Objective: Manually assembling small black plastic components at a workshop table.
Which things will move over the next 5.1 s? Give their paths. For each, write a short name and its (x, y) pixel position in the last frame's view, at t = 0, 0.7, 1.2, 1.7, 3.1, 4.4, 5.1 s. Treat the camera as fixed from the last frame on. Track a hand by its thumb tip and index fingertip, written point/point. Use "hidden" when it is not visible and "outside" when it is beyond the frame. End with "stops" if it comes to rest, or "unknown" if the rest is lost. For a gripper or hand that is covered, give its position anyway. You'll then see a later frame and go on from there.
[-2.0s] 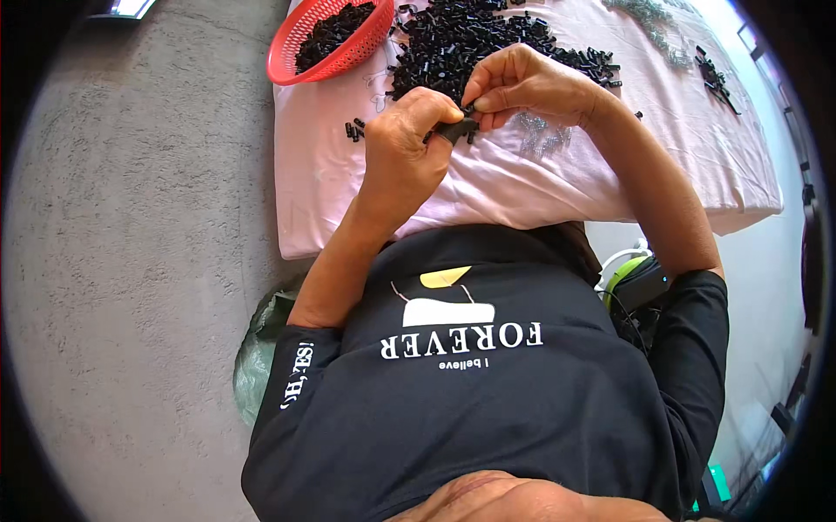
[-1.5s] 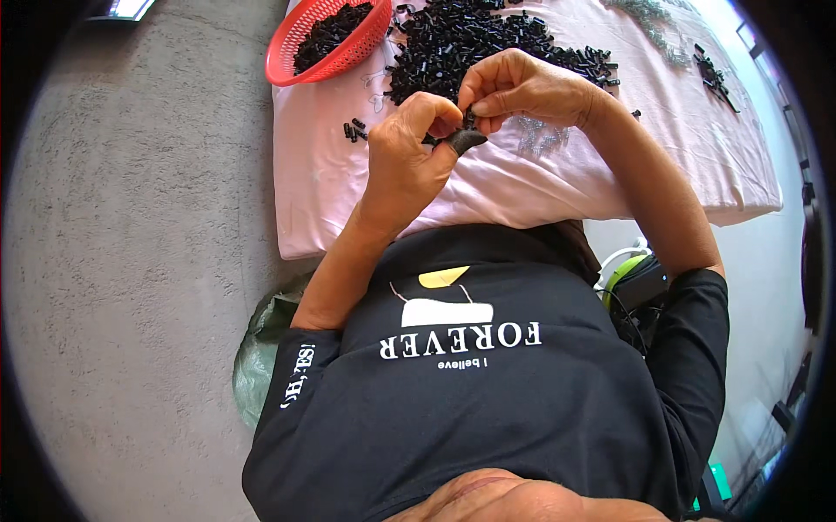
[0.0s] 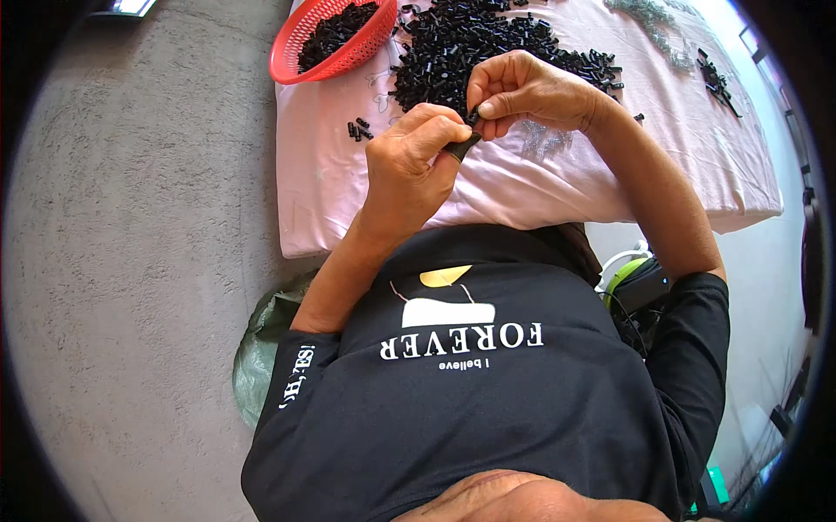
left hand: (454, 142)/(463, 132) (461, 141)/(472, 112) (457, 144)/(471, 117) (456, 145)/(472, 119) (389, 133)/(397, 120) (396, 139)/(407, 122) (406, 132)/(411, 122)
right hand: (479, 110)/(472, 109) (476, 118)/(465, 106) (477, 122)/(464, 106) (479, 128)/(463, 111) (479, 75)/(473, 78) (482, 59)/(480, 63) unknown

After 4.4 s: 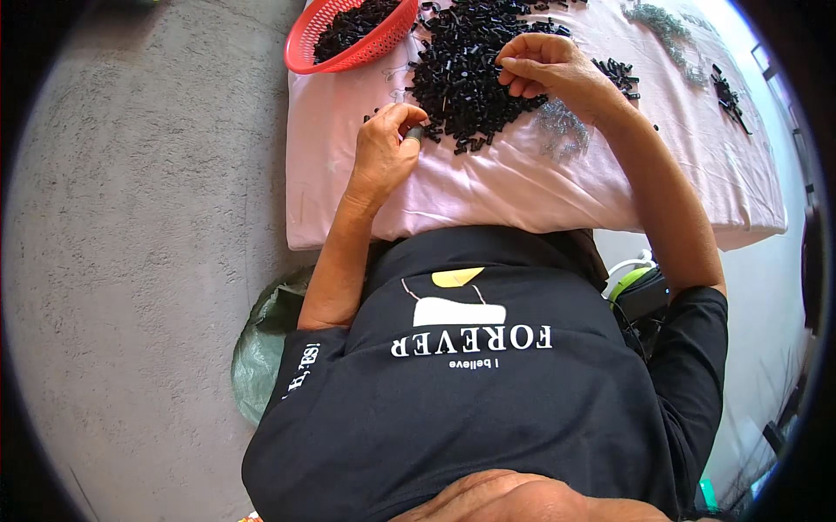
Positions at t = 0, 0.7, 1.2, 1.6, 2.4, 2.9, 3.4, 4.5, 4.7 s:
small black plastic clip: hidden (434, 126) (458, 117) (485, 96) (496, 72) (495, 77) (495, 85) (488, 96) (493, 88)
left hand: (410, 135)/(422, 119) (421, 129)/(427, 119) (432, 127)/(448, 113) (458, 114)/(474, 99) (512, 151)/(528, 143) (515, 153)/(529, 145) (461, 114)/(469, 102) (457, 115)/(460, 108) (441, 152)/(450, 142)

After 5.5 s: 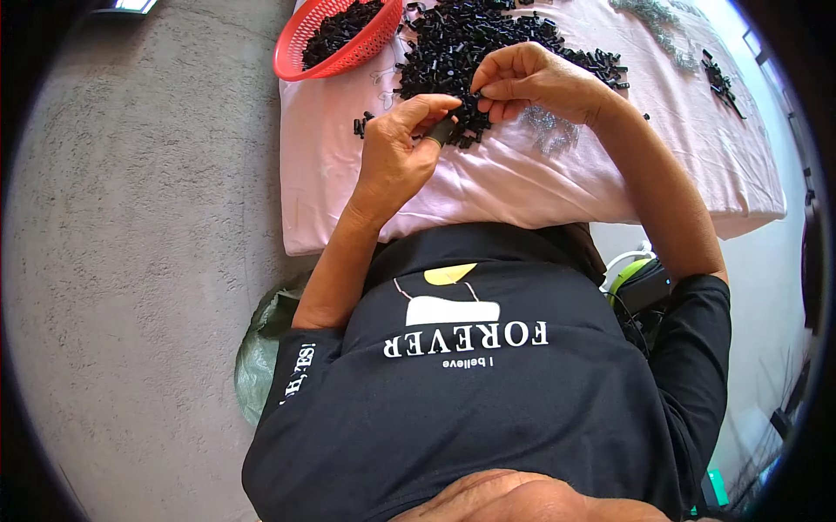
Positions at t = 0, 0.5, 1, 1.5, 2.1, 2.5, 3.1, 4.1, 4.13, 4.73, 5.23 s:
small black plastic piece: (455, 114) (466, 98) hidden hidden hidden hidden hidden hidden hidden hidden hidden
left hand: (445, 129)/(452, 109) (447, 113)/(458, 92) (453, 120)/(466, 100) (455, 119)/(463, 100) (453, 119)/(456, 102) (450, 121)/(459, 103) (448, 125)/(463, 109) (442, 121)/(451, 102) stops

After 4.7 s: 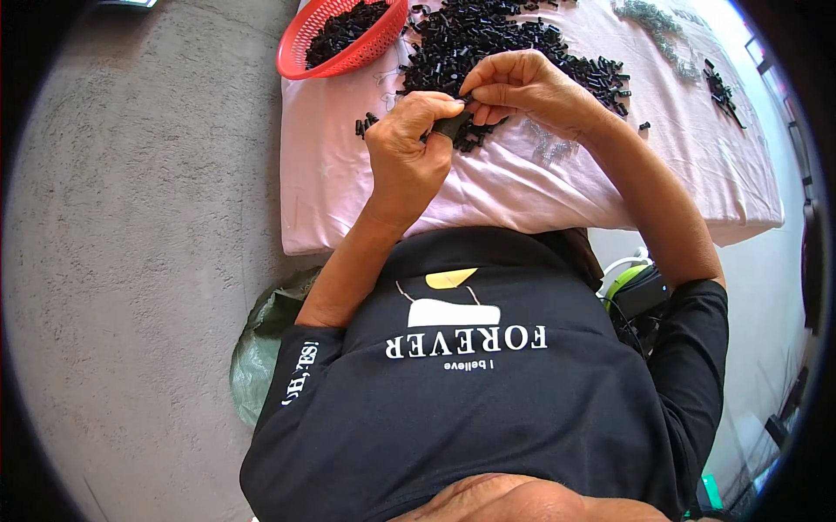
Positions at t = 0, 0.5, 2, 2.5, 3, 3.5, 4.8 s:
small black plastic clip: (466, 100) (468, 106) (472, 122) (474, 124) (475, 124) hidden hidden
left hand: (434, 130)/(455, 107) (458, 125)/(457, 103) (471, 140)/(476, 106) (470, 140)/(475, 114) (463, 138)/(472, 114) (371, 121)/(366, 107) (435, 150)/(438, 139)
right hand: (475, 92)/(464, 93) (477, 100)/(464, 99) (477, 109)/(466, 99) (477, 116)/(468, 106) (476, 119)/(475, 110) (477, 89)/(468, 89) (485, 67)/(481, 72)

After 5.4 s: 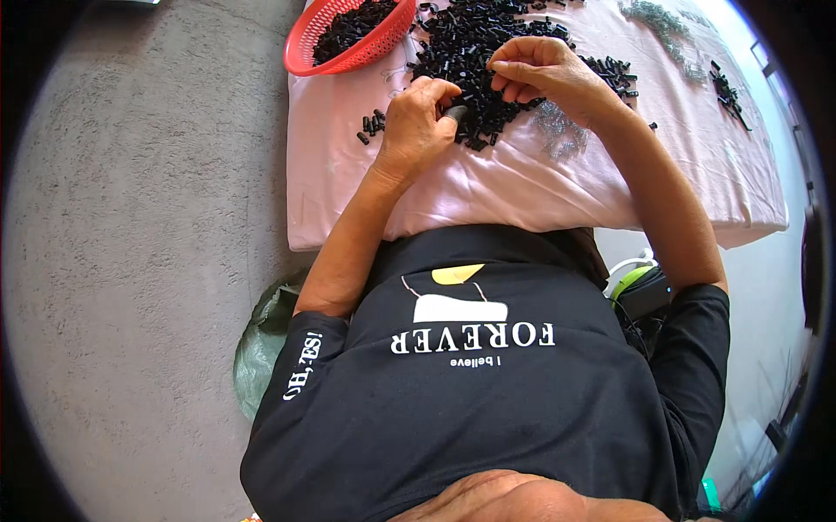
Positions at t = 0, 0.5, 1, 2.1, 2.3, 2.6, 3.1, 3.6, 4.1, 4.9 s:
small black plastic clip: hidden (468, 97) (484, 95) (499, 58) (498, 63) (494, 77) (488, 93) (490, 97) stops
left hand: (456, 113)/(456, 97) (453, 108)/(459, 94) (467, 109)/(479, 96) (513, 148)/(532, 141) (493, 129)/(507, 121) (448, 108)/(468, 92) (453, 108)/(469, 93) (471, 103)/(476, 94) (449, 134)/(452, 125) (437, 166)/(450, 156)

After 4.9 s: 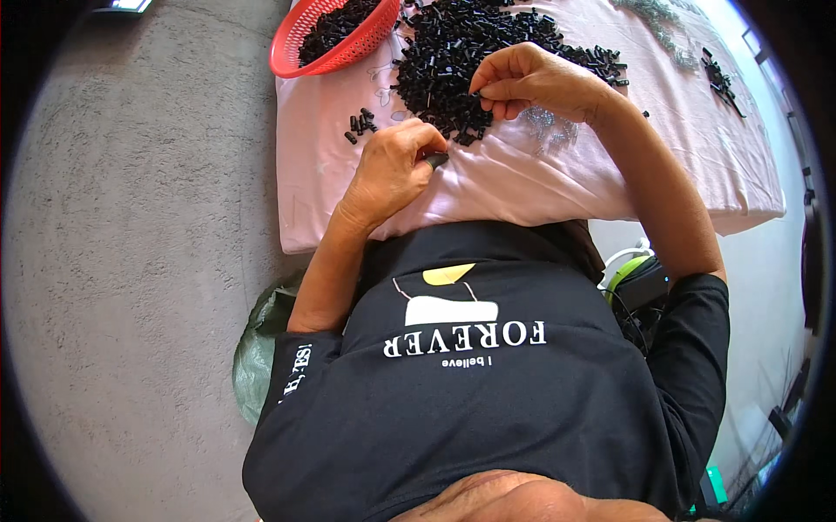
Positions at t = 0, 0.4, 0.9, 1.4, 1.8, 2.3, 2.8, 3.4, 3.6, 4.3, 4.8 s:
small black plastic clip: (475, 95) (476, 96) (475, 98) (473, 103) (473, 104) (470, 100) (471, 101) (475, 102) (476, 108) (478, 114) (479, 120)
small black plastic piece: (443, 155) (437, 156) (439, 143) (466, 108) hidden hidden hidden hidden hidden hidden hidden
left hand: (426, 163)/(439, 153) (406, 157)/(433, 142) (417, 152)/(434, 140) (449, 121)/(454, 104) (454, 121)/(458, 105) (462, 113)/(457, 102) (463, 122)/(456, 104) (444, 128)/(472, 87) (447, 129)/(475, 92) (478, 133)/(484, 95) (474, 141)/(476, 107)
right hand: (483, 94)/(473, 95) (483, 95)/(474, 96) (482, 98)/(471, 97) (483, 99)/(468, 98) (482, 102)/(469, 101) (480, 97)/(464, 96) (480, 99)/(465, 98) (481, 104)/(464, 97) (481, 109)/(469, 100) (479, 114)/(463, 98) (485, 122)/(465, 102)

